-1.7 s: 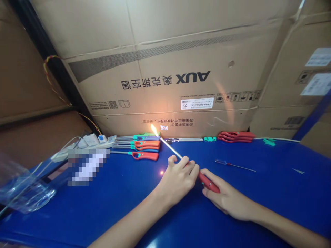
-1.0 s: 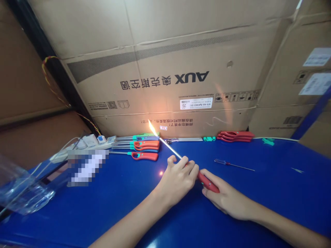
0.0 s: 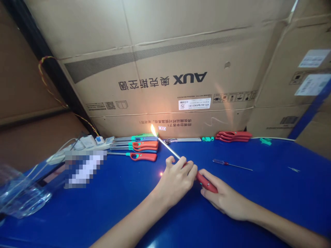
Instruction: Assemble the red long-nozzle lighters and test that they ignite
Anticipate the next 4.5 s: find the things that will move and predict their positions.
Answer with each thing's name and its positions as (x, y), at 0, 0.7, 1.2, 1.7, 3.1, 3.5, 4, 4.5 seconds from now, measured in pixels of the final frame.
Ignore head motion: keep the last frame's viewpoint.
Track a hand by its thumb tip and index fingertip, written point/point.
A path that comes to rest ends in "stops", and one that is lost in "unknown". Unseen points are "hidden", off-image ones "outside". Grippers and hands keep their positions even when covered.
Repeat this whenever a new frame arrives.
red long-nozzle lighter: (197, 175) (196, 175) (197, 175) (196, 175) (202, 158) (212, 147) (218, 144) (221, 142)
left hand: (194, 170)/(192, 173) (193, 170)/(192, 173) (192, 170)/(191, 172) (193, 170)/(192, 173) (188, 167)/(198, 159) (190, 168)/(193, 168) (190, 170)/(193, 172) (188, 171)/(192, 174)

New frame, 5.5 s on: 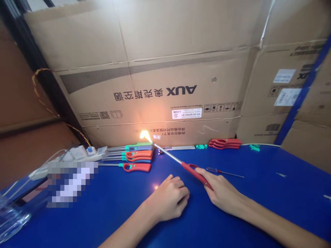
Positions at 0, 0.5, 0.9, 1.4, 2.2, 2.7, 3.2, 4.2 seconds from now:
red long-nozzle lighter: (190, 169) (190, 169) (189, 173) (195, 159) (196, 158) (186, 172) (184, 177) (184, 178)
left hand: (186, 197)/(186, 201) (187, 197)/(187, 201) (187, 198)/(187, 202) (189, 200)/(188, 203) (188, 199)/(188, 204) (186, 171)/(190, 164) (185, 173)/(184, 175) (187, 175)/(186, 176)
right hand: (207, 185)/(192, 170) (207, 183)/(193, 169) (209, 184)/(194, 173) (209, 174)/(197, 157) (210, 174)/(198, 158) (193, 191)/(185, 173) (190, 199)/(185, 176) (190, 204)/(184, 180)

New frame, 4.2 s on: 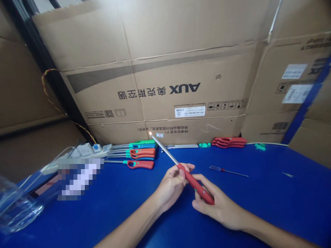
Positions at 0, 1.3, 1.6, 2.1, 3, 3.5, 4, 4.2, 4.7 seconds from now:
red long-nozzle lighter: (187, 175) (188, 176) (188, 176) (189, 177) (186, 173) (186, 175) (186, 177) (189, 179) (192, 182)
left hand: (189, 172)/(188, 173) (189, 172)/(191, 174) (188, 171)/(190, 173) (190, 173)/(192, 176) (186, 169)/(186, 170) (186, 171)/(187, 172) (186, 171)/(186, 175) (189, 175)/(189, 180) (191, 179)/(193, 184)
right hand: (192, 201)/(187, 178) (193, 207)/(187, 177) (193, 207)/(187, 175) (193, 203)/(189, 185) (199, 215)/(188, 175) (195, 217)/(189, 171) (194, 177)/(189, 192) (192, 176)/(197, 206) (194, 177)/(201, 206)

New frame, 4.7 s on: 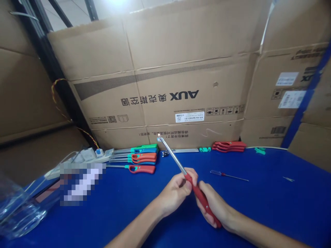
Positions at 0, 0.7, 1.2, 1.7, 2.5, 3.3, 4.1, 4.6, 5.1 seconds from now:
left hand: (191, 182)/(194, 187) (191, 184)/(194, 188) (192, 183)/(193, 188) (195, 188)/(195, 191) stops

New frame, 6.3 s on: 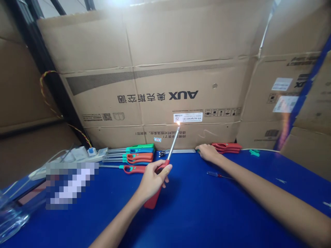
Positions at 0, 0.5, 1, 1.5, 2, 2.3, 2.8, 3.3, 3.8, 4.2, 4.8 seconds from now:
red long-nozzle lighter: (160, 170) (160, 171) (166, 174) (168, 176) (168, 174) (168, 175) (169, 176) (171, 177) (173, 181) (175, 181) (180, 183)
small green plastic collar: (199, 149) (208, 149) (219, 152) (210, 158) (210, 151) (208, 150) (208, 150) (212, 152) (208, 169) (204, 166) (196, 175)
left hand: (173, 164)/(170, 170) (171, 169)/(170, 173) (175, 174)/(174, 173) (176, 176)/(175, 175) (177, 173)/(176, 171) (178, 173)/(176, 171) (180, 174)/(178, 173) (181, 176)/(179, 177) (184, 182)/(182, 182) (187, 183)/(184, 187) (190, 184)/(189, 188)
right hand: (194, 152)/(194, 149) (207, 146)/(205, 147) (218, 155)/(217, 150) (212, 167)/(213, 144) (207, 165)/(203, 164) (210, 159)/(207, 159) (212, 160)/(213, 166) (211, 157)/(210, 156) (207, 172)/(204, 164) (198, 179)/(195, 171) (194, 182)/(191, 179)

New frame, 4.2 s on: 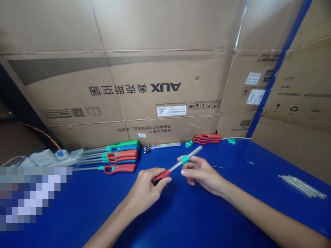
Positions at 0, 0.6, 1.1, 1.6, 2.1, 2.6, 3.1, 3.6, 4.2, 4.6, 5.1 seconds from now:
red long-nozzle lighter: (159, 177) (164, 179) (167, 184) (167, 186) (170, 190) (171, 185) (172, 190) (172, 189) (164, 178) (164, 178) (154, 174)
small green plastic collar: (185, 160) (176, 170) (178, 176) (179, 179) (179, 180) (181, 176) (182, 181) (181, 181) (174, 170) (173, 170) (162, 167)
left hand: (170, 178)/(168, 182) (174, 179)/(173, 182) (176, 182)/(177, 185) (183, 188)/(181, 184) (183, 188)/(174, 190) (183, 183)/(173, 190) (183, 185)/(178, 197) (181, 188)/(176, 200) (173, 169)/(166, 188) (171, 171)/(163, 189) (159, 169)/(154, 182)
right hand: (180, 173)/(178, 164) (177, 176)/(174, 173) (177, 182)/(175, 180) (179, 184)/(174, 180) (179, 186)/(179, 195) (180, 182)/(181, 176) (181, 185)/(182, 180) (179, 185)/(181, 182) (199, 154)/(201, 132) (205, 147)/(209, 124) (196, 146)/(195, 143)

